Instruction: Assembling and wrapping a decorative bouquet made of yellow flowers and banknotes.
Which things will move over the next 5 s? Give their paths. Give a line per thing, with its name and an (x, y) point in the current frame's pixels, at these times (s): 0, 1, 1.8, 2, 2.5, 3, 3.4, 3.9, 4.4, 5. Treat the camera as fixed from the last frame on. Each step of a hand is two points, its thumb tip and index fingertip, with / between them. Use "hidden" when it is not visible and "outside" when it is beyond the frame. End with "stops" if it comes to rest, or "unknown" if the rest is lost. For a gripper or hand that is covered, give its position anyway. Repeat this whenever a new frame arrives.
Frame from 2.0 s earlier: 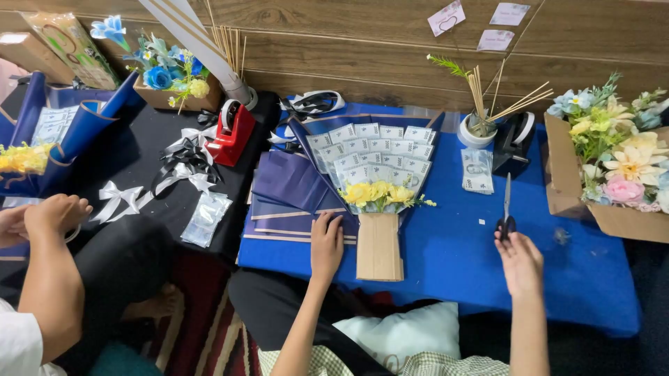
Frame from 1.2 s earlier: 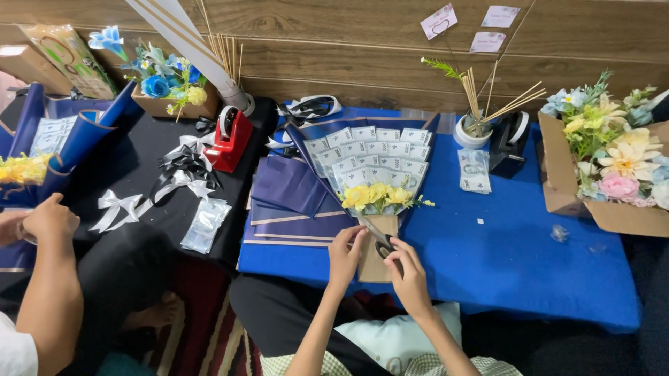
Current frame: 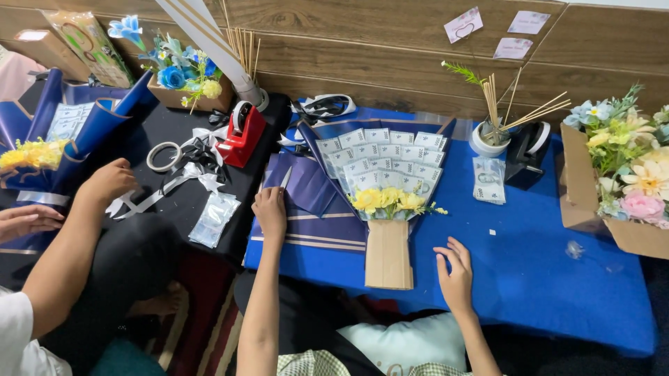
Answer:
banknote bouquet with yellow flowers: (385, 189) (389, 190) (407, 189) (405, 189) (401, 191) stops
left hand: (280, 192)/(282, 190) (383, 258)/(367, 235) (392, 252)/(381, 229) (390, 253)/(379, 231) (385, 245)/(381, 233) (386, 246)/(376, 224) stops
right hand: (440, 256)/(434, 250) (405, 263)/(413, 248) (414, 260)/(425, 247) (412, 262)/(422, 248) (416, 254)/(423, 243) (418, 253)/(423, 242) stops

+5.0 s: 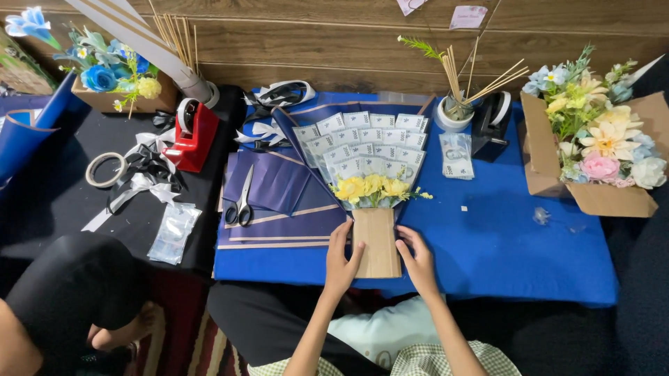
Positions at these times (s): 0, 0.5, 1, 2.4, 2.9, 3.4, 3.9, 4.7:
left hand: (363, 240)/(352, 219) (358, 238)/(352, 216) (356, 238)/(352, 216) (350, 237)/(350, 219) (349, 238)/(352, 219) (361, 243)/(354, 220) stops

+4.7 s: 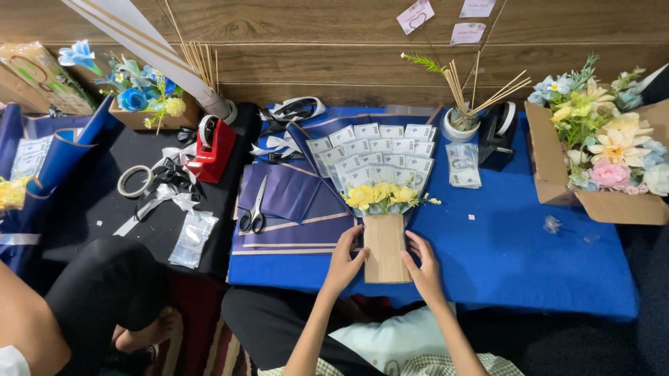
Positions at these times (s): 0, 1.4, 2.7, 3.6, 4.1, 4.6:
left hand: (368, 245)/(362, 225) (341, 213)/(335, 205) (286, 152)/(276, 140) (287, 164)/(287, 152) (286, 131)/(292, 136) (280, 124)/(277, 118)

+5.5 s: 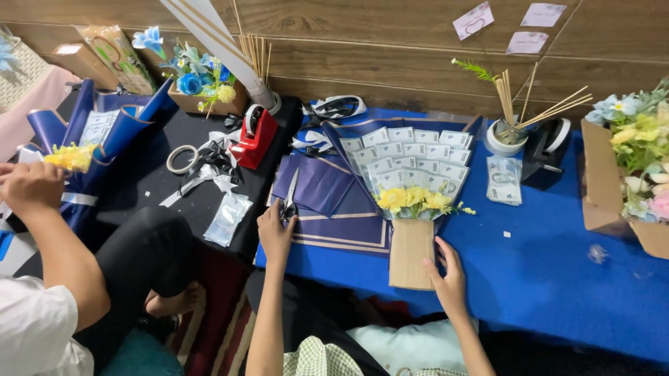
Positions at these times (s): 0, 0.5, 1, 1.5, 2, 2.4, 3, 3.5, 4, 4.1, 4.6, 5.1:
black-handled scissors: (290, 201) (335, 212) (430, 238) (495, 246) (502, 248) stops
banknote bouquet with yellow flowers: (412, 189) (414, 192) (414, 192) (414, 192) (413, 192) (402, 178) (408, 173) stops
left hand: (295, 215)/(279, 200) (336, 229)/(313, 212) (427, 265)/(413, 236) (399, 246)/(374, 222) (409, 248)/(379, 222) (404, 257)/(391, 240) (395, 252)/(389, 220) (390, 252)/(384, 220) (389, 252)/(385, 224) (390, 251)/(384, 223) (390, 249)/(382, 217) (390, 250)/(385, 223)
right hand: (428, 260)/(437, 238) (448, 256)/(448, 239) (446, 235)/(441, 227) (504, 235)/(499, 244) (428, 236)/(432, 241) (422, 250)/(439, 228) (579, 156)/(569, 145) (548, 143)/(542, 143) (557, 149)/(552, 157) (560, 150)/(555, 156) (577, 167)/(570, 173) (557, 162)/(555, 151)

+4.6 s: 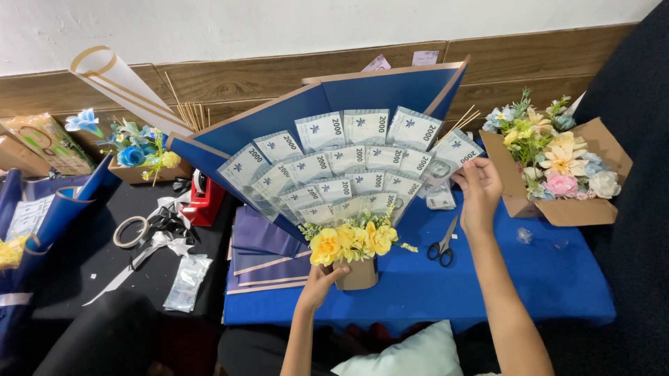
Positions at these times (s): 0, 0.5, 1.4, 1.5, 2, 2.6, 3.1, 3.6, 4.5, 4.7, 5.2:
banknote bouquet with yellow flowers: (346, 190) (346, 193) (348, 195) (348, 196) (348, 197) stops
left hand: (349, 267)/(336, 241) (349, 268)/(341, 246) (355, 271)/(333, 244) (357, 271)/(334, 244) (356, 274)/(334, 247) (354, 274)/(332, 249) (349, 280)/(331, 255) (353, 279)/(334, 254) (348, 274)/(347, 263) (348, 274)/(346, 259) (347, 273)/(343, 255)
right hand: (467, 162)/(465, 168) (448, 160)/(447, 152) (421, 182)/(418, 171) (423, 178)/(418, 169) (418, 197)/(411, 193) (419, 186)/(410, 189) (421, 185)/(412, 188) (450, 133)/(456, 117) (402, 127)/(404, 133) (402, 130)/(407, 133) (442, 110)/(440, 97)

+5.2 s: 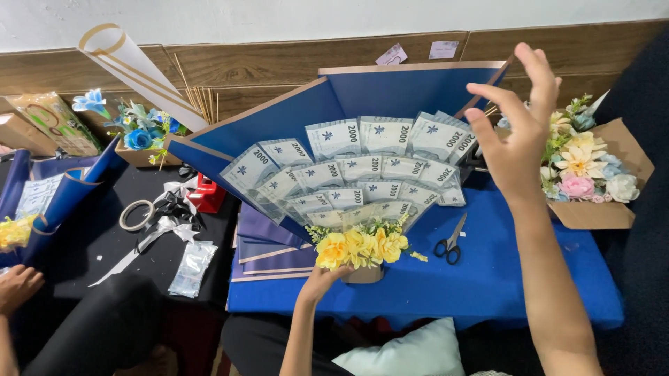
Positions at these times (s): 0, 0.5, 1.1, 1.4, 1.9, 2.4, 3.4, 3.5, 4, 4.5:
right hand: (469, 106)/(467, 92) (457, 150)/(458, 149) (448, 188)/(445, 187) (446, 181)/(440, 181) (473, 170)/(446, 171) (438, 212)/(426, 215) (421, 210)/(417, 206) (417, 209)/(413, 209) (423, 201)/(433, 220) (417, 215)/(406, 210)

